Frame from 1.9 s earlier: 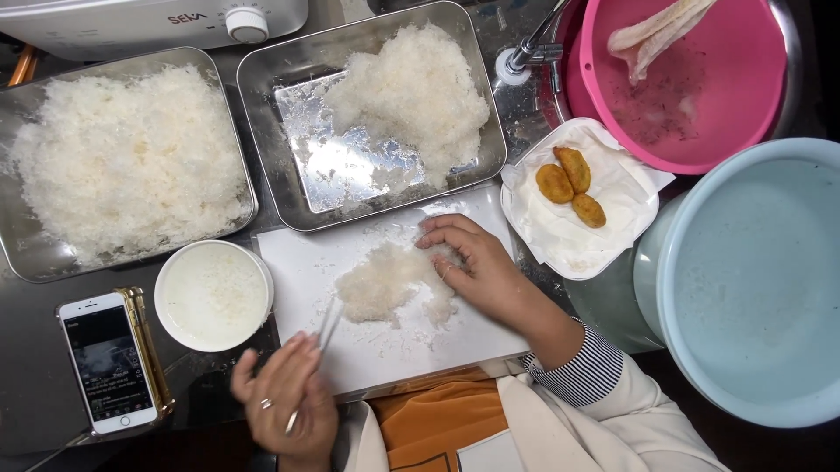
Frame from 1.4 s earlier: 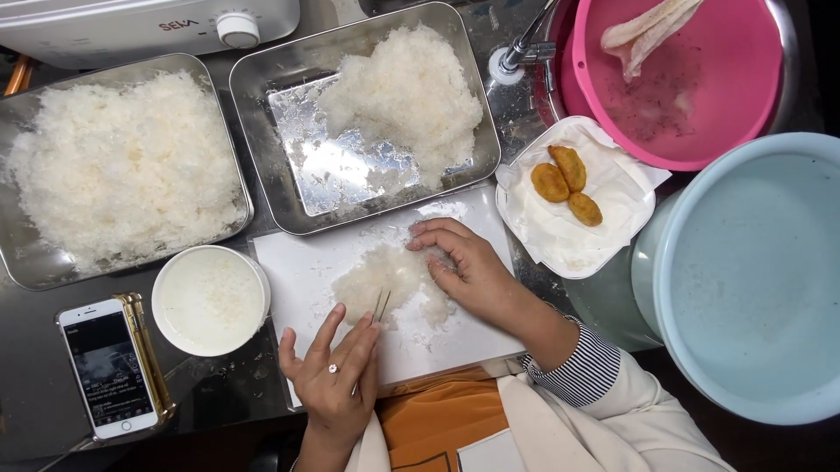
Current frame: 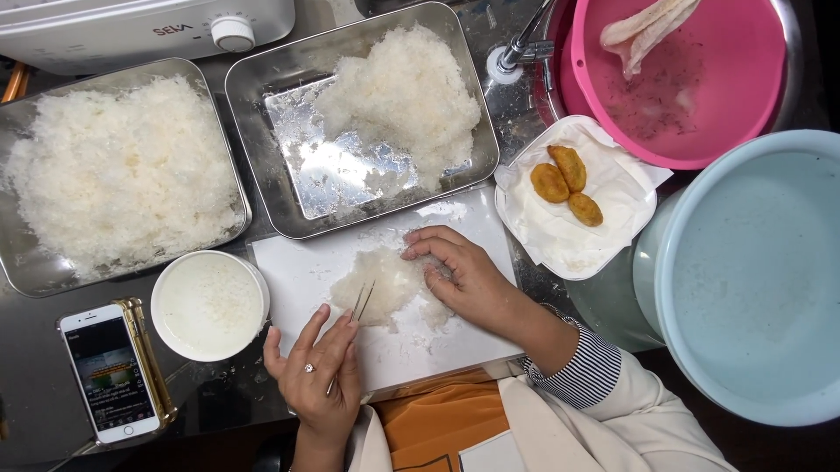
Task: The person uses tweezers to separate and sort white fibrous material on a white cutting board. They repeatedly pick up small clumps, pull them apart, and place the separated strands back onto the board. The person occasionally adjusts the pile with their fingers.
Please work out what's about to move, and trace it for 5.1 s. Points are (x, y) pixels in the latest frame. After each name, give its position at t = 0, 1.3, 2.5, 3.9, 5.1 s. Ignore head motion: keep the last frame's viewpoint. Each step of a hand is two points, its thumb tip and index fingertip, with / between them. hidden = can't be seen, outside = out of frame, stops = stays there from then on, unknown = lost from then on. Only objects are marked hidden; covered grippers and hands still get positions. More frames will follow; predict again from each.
metal tweezers: (350, 328) (372, 319) (371, 321) (374, 322) (316, 356)
left hand: (348, 340)/(356, 326) (368, 336)/(377, 323) (364, 344)/(376, 331) (370, 344)/(382, 327) (318, 383)/(318, 372)
right hand: (428, 267)/(405, 258) (425, 268)/(404, 258) (425, 270)/(404, 258) (415, 277)/(406, 271) (404, 308)/(386, 298)

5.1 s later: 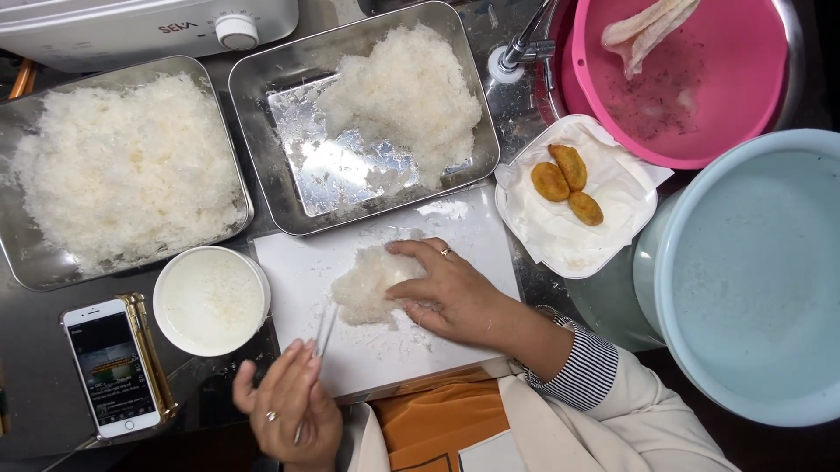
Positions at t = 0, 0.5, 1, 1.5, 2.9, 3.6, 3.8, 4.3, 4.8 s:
metal tweezers: (316, 351) (342, 330) (375, 336) (372, 312) (387, 319) (381, 317) (365, 326) (378, 311) (379, 313)
left hand: (318, 379)/(318, 368) (341, 343)/(349, 330) (372, 353)/(380, 337) (370, 332)/(377, 315) (387, 332)/(395, 318) (377, 330)/(387, 315) (367, 340)/(372, 324) (376, 327)/(382, 313) (378, 334)/(384, 317)
right hand: (404, 305)/(386, 296) (418, 280)/(408, 271) (421, 275)/(401, 261) (419, 274)/(408, 266) (433, 269)/(424, 249) (432, 264)/(418, 249) (435, 261)/(420, 245) (432, 268)/(414, 261) (424, 267)/(424, 263)

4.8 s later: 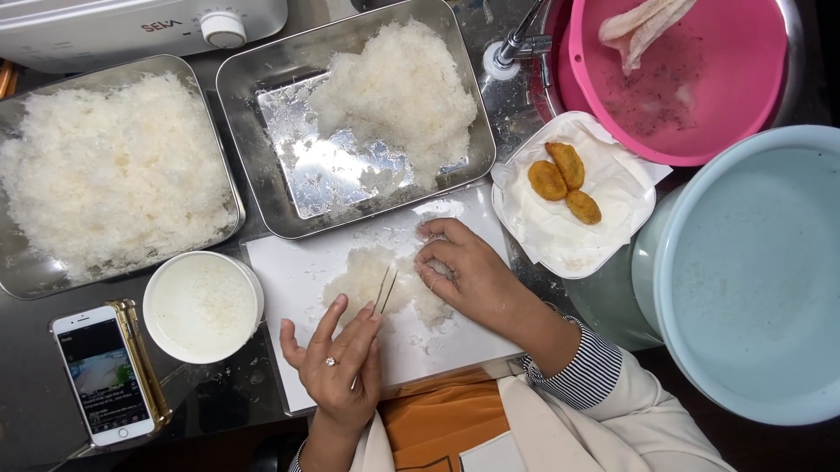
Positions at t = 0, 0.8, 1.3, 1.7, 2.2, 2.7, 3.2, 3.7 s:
metal tweezers: (374, 316) (370, 320) (359, 328) (224, 382) (244, 401) (375, 349) (343, 348) (375, 326)
left hand: (373, 338)/(379, 320) (356, 338)/(369, 324) (340, 350)/(354, 334) (208, 410)/(220, 381) (239, 429)/(242, 412) (369, 373)/(379, 360) (341, 358)/(347, 345) (372, 343)/(379, 328)
right hand: (420, 268)/(419, 264) (405, 289)/(398, 265) (410, 280)/(410, 279) (429, 317)/(417, 246) (425, 313)/(410, 251) (418, 293)/(400, 263) (425, 277)/(407, 250) (420, 267)/(409, 246)

